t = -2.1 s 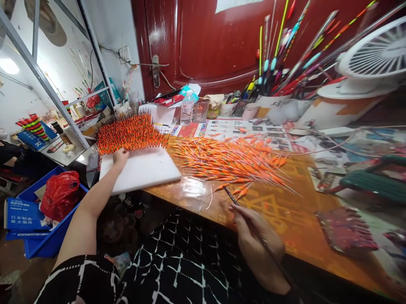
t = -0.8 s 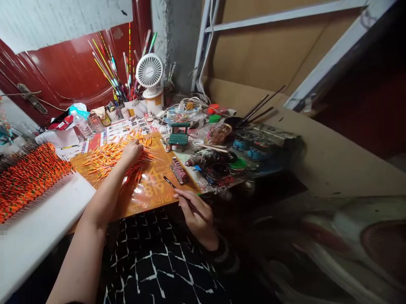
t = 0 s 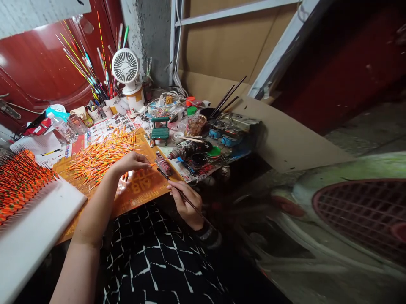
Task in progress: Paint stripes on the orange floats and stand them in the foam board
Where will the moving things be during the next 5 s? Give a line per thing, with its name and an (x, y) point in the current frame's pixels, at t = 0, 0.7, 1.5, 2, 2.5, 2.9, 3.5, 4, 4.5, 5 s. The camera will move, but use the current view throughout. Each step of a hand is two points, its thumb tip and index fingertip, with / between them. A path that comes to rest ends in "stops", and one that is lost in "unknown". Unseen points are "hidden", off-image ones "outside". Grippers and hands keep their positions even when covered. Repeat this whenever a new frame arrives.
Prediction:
thin dark paintbrush: (180, 193) (175, 193) (175, 194) (161, 207) (160, 206) (155, 206) (152, 208) (154, 208) (159, 207) (170, 204)
right hand: (174, 189)/(168, 183) (170, 189)/(163, 181) (169, 191)/(163, 184) (156, 200)/(149, 189) (155, 199)/(149, 188) (152, 201)/(144, 191) (150, 203)/(141, 193) (151, 202)/(142, 193) (154, 202)/(146, 191) (164, 196)/(157, 186)

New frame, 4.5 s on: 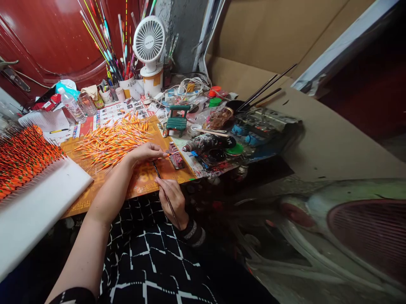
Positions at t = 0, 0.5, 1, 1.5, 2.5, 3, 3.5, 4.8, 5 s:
thin dark paintbrush: (167, 196) (179, 194) (187, 177) (161, 188) (155, 190) (173, 188) (186, 190) (194, 187) (195, 186)
orange fishing float: (164, 155) (163, 155) (157, 164) (140, 175) (63, 166) hidden hidden hidden hidden
orange fishing float: hidden hidden hidden hidden hidden hidden (144, 132) (163, 152) (165, 152)
left hand: (169, 156)/(159, 160) (167, 156)/(157, 159) (156, 166)/(150, 169) (146, 177)/(144, 177) (66, 169)/(68, 168) (83, 159)/(84, 162) (144, 140)/(146, 142) (163, 154)/(159, 157) (167, 154)/(161, 158)
right hand: (161, 190)/(156, 179) (173, 186)/(168, 175) (179, 166)/(172, 159) (147, 178)/(143, 177) (145, 184)/(141, 180) (163, 180)/(156, 173) (177, 184)/(172, 174) (187, 181)/(181, 173) (187, 180)/(181, 172)

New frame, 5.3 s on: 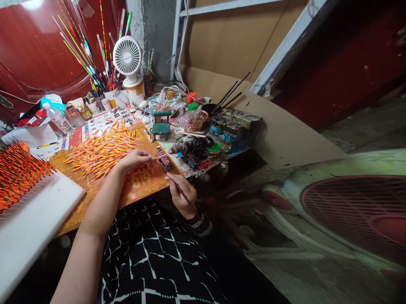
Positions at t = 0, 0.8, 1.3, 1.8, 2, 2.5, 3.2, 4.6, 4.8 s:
thin dark paintbrush: (178, 187) (177, 190) (167, 195) (160, 199) (160, 199) (156, 200) (154, 202) (164, 185) (149, 193)
orange fishing float: (155, 157) (154, 159) (154, 160) (153, 161) (153, 161) (153, 161) (152, 161) (141, 171) (129, 180)
left hand: (155, 159)/(152, 165) (155, 159)/(152, 165) (156, 160)/(149, 166) (156, 161)/(150, 167) (156, 162)/(150, 167) (157, 162)/(150, 167) (158, 163)/(147, 167) (140, 173)/(141, 175) (132, 185)/(132, 184)
right hand: (171, 182)/(166, 175) (169, 182)/(162, 174) (161, 190)/(155, 183) (155, 193)/(150, 183) (155, 193)/(150, 182) (152, 194)/(146, 184) (149, 196)/(142, 186) (152, 173)/(147, 173) (135, 184)/(133, 184)

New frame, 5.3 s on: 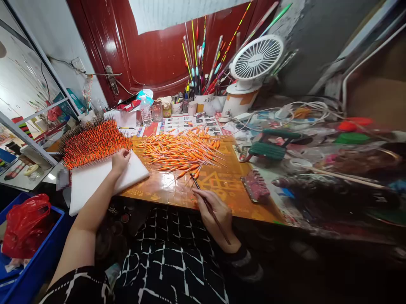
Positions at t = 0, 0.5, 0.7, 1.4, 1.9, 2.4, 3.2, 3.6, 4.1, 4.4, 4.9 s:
thin dark paintbrush: (208, 207) (208, 208) (212, 208) (353, 246) outside outside outside outside outside outside (306, 238)
orange fishing float: hidden hidden hidden hidden hidden (266, 155) (251, 169) (244, 169) (243, 172) (243, 170) (246, 170)
left hand: (131, 154)/(131, 156) (126, 154)/(126, 153) (125, 153)/(125, 154) (205, 143)/(204, 148) unknown
right hand: (196, 195)/(192, 191) (196, 197)/(190, 193) (198, 196)/(194, 192) (327, 222)/(315, 205) outside outside/(394, 210) outside outside outside (368, 234)/(342, 219) (287, 218)/(276, 204)

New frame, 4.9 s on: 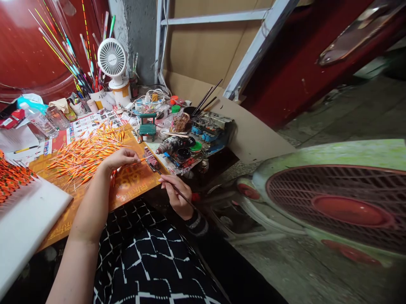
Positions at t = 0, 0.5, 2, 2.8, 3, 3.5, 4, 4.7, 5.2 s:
thin dark paintbrush: (178, 192) (167, 189) (152, 200) (146, 198) (144, 201) (144, 203) (161, 191) (147, 199) (144, 202)
right hand: (168, 184)/(160, 178) (159, 182)/(153, 175) (146, 193)/(140, 185) (143, 194)/(136, 184) (140, 195)/(132, 186) (139, 196)/(130, 188) (156, 189)/(151, 181) (144, 196)/(136, 188) (140, 198)/(131, 189)

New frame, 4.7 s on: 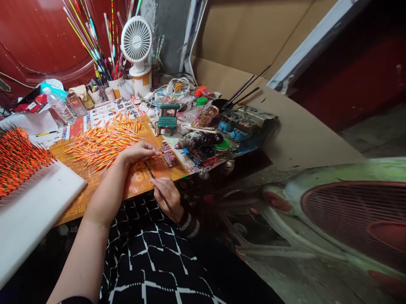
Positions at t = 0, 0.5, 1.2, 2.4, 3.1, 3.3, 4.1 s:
thin dark paintbrush: (160, 193) (156, 195) (176, 185) (187, 171) (155, 197) (143, 202) (149, 197)
orange fishing float: (159, 153) (157, 152) (156, 152) (159, 155) (133, 183) (108, 186) (46, 176)
left hand: (160, 155)/(150, 159) (160, 156)/(149, 159) (159, 153)/(152, 158) (157, 158)/(151, 159) (139, 188)/(137, 185) (107, 192)/(107, 193) (51, 178)/(52, 177)
right hand: (156, 189)/(150, 180) (152, 190)/(144, 180) (171, 179)/(165, 171) (180, 159)/(174, 151) (138, 189)/(136, 186) (128, 197)/(126, 193) (135, 191)/(133, 187)

